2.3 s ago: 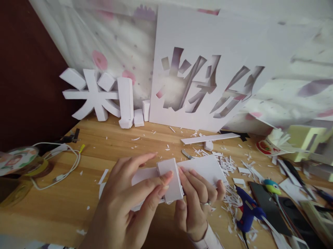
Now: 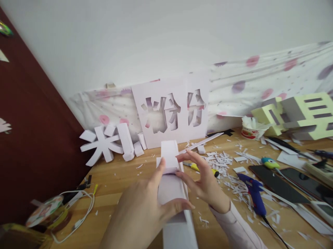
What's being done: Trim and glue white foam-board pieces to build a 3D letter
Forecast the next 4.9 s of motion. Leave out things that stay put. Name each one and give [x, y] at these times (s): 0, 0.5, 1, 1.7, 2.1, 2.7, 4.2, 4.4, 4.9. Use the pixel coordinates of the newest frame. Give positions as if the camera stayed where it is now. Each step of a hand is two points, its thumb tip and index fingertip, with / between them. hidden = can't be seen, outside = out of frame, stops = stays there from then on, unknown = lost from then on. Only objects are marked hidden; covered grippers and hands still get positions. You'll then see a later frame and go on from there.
long white foam-board letter assembly: [172, 184] [176, 179] [176, 184] [179, 187] [180, 188] [189, 188] [186, 188] stops
small white foam-board scrap: hidden hidden hidden hidden [215, 177] [191, 182] [185, 178] stops
left hand: [185, 193]/[162, 160] [170, 172]/[169, 158] [176, 178]/[172, 159] unknown
right hand: [180, 171]/[186, 150] [185, 166]/[192, 143] [247, 212]/[242, 203] [208, 181]/[210, 176] [215, 175]/[217, 175] [206, 186]/[192, 186] [203, 198]/[187, 190] [199, 192]/[186, 186] [196, 176]/[190, 183]

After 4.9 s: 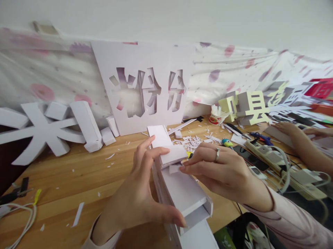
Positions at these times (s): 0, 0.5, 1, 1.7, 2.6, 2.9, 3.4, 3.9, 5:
small white foam-board scrap: [175, 168] [176, 167] [184, 165] [235, 138] [234, 141] [237, 132] [236, 128] [217, 122] [222, 118]
left hand: [184, 228]/[168, 150] [184, 228]/[168, 150] [179, 226]/[167, 151] [151, 162]/[147, 146] [206, 148]/[193, 164] [200, 135]/[200, 151] [231, 146]/[247, 139] [218, 127]/[218, 141] [213, 124]/[212, 134]
right hand: [190, 165]/[183, 174] [191, 161]/[183, 169] [192, 172]/[183, 181] [228, 151]/[221, 147] [244, 147]/[226, 151] [244, 137]/[229, 141] [246, 133]/[237, 137] [225, 123]/[212, 130] [230, 121]/[220, 127]

